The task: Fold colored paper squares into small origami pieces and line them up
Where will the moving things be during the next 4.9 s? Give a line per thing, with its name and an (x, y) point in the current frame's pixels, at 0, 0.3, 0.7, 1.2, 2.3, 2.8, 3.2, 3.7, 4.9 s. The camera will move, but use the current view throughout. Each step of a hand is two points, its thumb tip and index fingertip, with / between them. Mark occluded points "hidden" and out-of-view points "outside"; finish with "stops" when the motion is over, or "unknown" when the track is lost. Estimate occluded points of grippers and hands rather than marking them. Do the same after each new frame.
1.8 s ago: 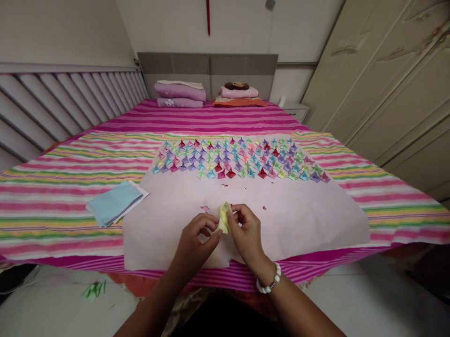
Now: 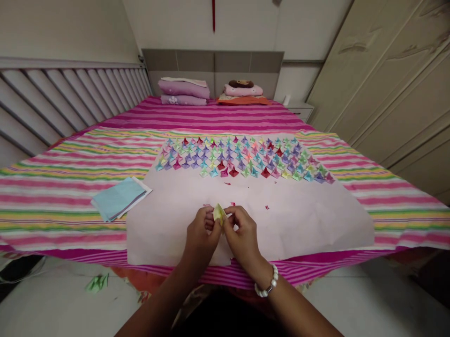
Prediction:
left hand: (222, 220)/(216, 211) (215, 218)/(214, 212) (222, 227)/(230, 214) (224, 222)/(223, 219) (219, 216)/(220, 221) (217, 211)/(212, 205) (215, 207)/(215, 213) (222, 213)/(222, 207) (223, 217)/(220, 211)
right hand: (226, 217)/(222, 214) (230, 218)/(225, 211) (228, 215)/(226, 210) (228, 212)/(220, 208) (219, 220)/(219, 219) (218, 223)/(220, 226) (216, 226)/(221, 231) (225, 215)/(229, 224) (227, 215)/(229, 207)

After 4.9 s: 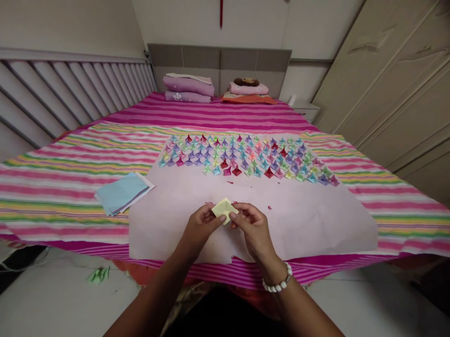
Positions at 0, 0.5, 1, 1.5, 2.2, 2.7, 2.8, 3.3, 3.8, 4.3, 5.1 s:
pale yellow origami paper: (225, 210) (225, 216) (224, 217) (223, 218) (223, 218) (222, 216) (223, 213) (225, 213) (222, 218) (221, 219) (227, 221)
left hand: (227, 216)/(223, 210) (225, 217)/(223, 216) (217, 221)/(224, 210) (222, 215)/(221, 217) (218, 219)/(223, 219) (225, 221)/(222, 206) (224, 219)/(220, 203) (220, 219)/(223, 208) (220, 217)/(222, 218) (217, 210)/(220, 213) (225, 219)/(221, 219)
right hand: (230, 214)/(232, 205) (230, 217)/(231, 213) (233, 215)/(233, 211) (228, 217)/(228, 214) (229, 220)/(227, 217) (227, 217)/(230, 214) (227, 217)/(231, 214) (229, 218)/(230, 212) (226, 218)/(222, 218) (227, 217)/(232, 221) (229, 213)/(230, 222)

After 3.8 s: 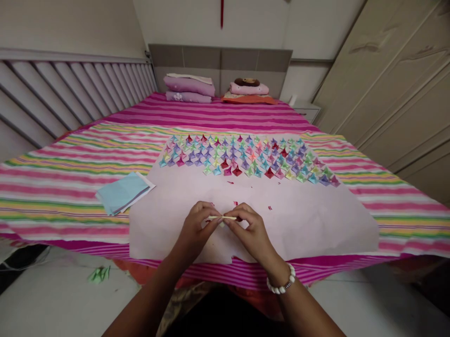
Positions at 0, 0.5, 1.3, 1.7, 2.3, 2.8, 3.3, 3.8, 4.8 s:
left hand: (220, 217)/(223, 218) (218, 210)/(220, 213) (225, 219)/(222, 219) (223, 218)/(221, 215) (226, 223)/(227, 213) (227, 227)/(236, 216) (224, 215)/(224, 215) (221, 209)/(215, 228) (225, 218)/(221, 216)
right hand: (227, 218)/(223, 218) (227, 217)/(232, 221) (229, 214)/(230, 222) (226, 223)/(225, 220) (228, 220)/(224, 220) (232, 213)/(232, 214) (223, 219)/(226, 225) (216, 227)/(223, 237) (226, 221)/(229, 214)

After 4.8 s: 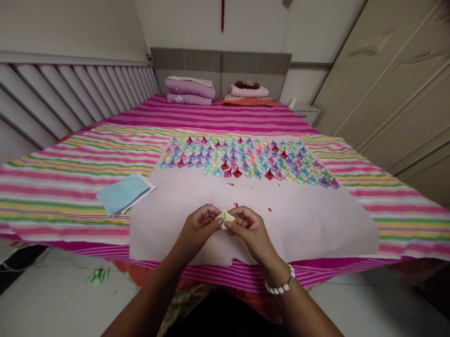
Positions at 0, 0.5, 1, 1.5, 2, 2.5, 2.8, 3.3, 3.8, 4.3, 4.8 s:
pale yellow origami paper: (225, 218) (225, 220) (226, 215) (226, 219) (224, 221) (223, 227) (220, 235) (225, 231) (229, 243) (228, 232) (228, 197)
left hand: (225, 220)/(221, 217) (224, 220)/(223, 220) (228, 222)/(222, 220) (223, 218)/(219, 214) (223, 226)/(227, 217) (222, 228)/(226, 229) (224, 234)/(219, 238) (224, 222)/(219, 233) (234, 234)/(230, 240) (233, 222)/(226, 231) (225, 186)/(227, 198)
right hand: (226, 222)/(229, 216) (230, 222)/(230, 219) (228, 222)/(230, 217) (227, 220)/(233, 204) (227, 224)/(235, 207) (227, 227)/(223, 231) (226, 233)/(229, 241) (229, 226)/(234, 231) (231, 237)/(236, 240) (230, 225)/(234, 228) (232, 191)/(236, 198)

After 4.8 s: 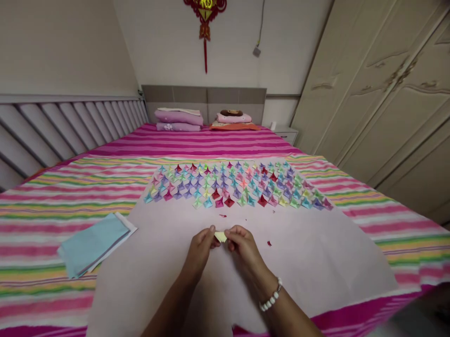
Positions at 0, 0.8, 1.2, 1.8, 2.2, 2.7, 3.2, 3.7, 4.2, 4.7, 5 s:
pale yellow origami paper: (221, 237) (220, 226) (217, 226) (216, 228) (216, 227) (216, 228) (216, 230) (216, 229) (217, 228) (212, 227) (211, 231)
left hand: (217, 225)/(220, 237) (218, 225)/(216, 225) (215, 226)/(215, 227) (213, 227)/(216, 225) (212, 227)/(212, 226) (209, 230)/(213, 228) (208, 232)/(214, 227) (208, 235)/(215, 226) (211, 233)/(216, 225) (211, 229)/(215, 227) (206, 237)/(211, 228)
right hand: (225, 229)/(230, 237) (225, 217)/(223, 227) (221, 223)/(219, 223) (222, 224)/(218, 225) (223, 226)/(220, 227) (223, 229)/(220, 227) (224, 229)/(218, 229) (225, 229)/(217, 227) (223, 230)/(216, 226) (226, 229)/(220, 220) (226, 230)/(219, 221)

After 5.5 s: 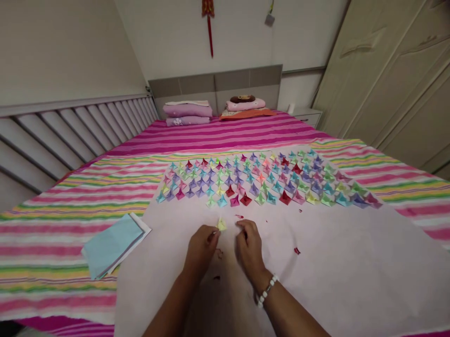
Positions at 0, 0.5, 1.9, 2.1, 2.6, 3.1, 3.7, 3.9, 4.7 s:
pale yellow origami paper: (221, 226) (200, 201) (198, 205) stops
light blue paper square: (112, 244) (112, 244) (112, 244) (112, 244) (114, 234) (109, 235) (35, 233) (105, 241) outside
left hand: (217, 232)/(219, 233) (198, 204)/(200, 205) (132, 243)/(124, 233) (130, 244)/(124, 233) (131, 245)/(124, 233) (123, 240)/(124, 233) (50, 229)/(68, 232) (102, 228)/(121, 222) (232, 288)/(238, 288)
right hand: (243, 233)/(236, 225) (242, 235)/(235, 225) (240, 234)/(237, 227) (241, 234)/(237, 227) (241, 234)/(236, 226) (241, 234)/(236, 227) (241, 234)/(236, 227) (241, 234)/(235, 228) (242, 295)/(236, 276)

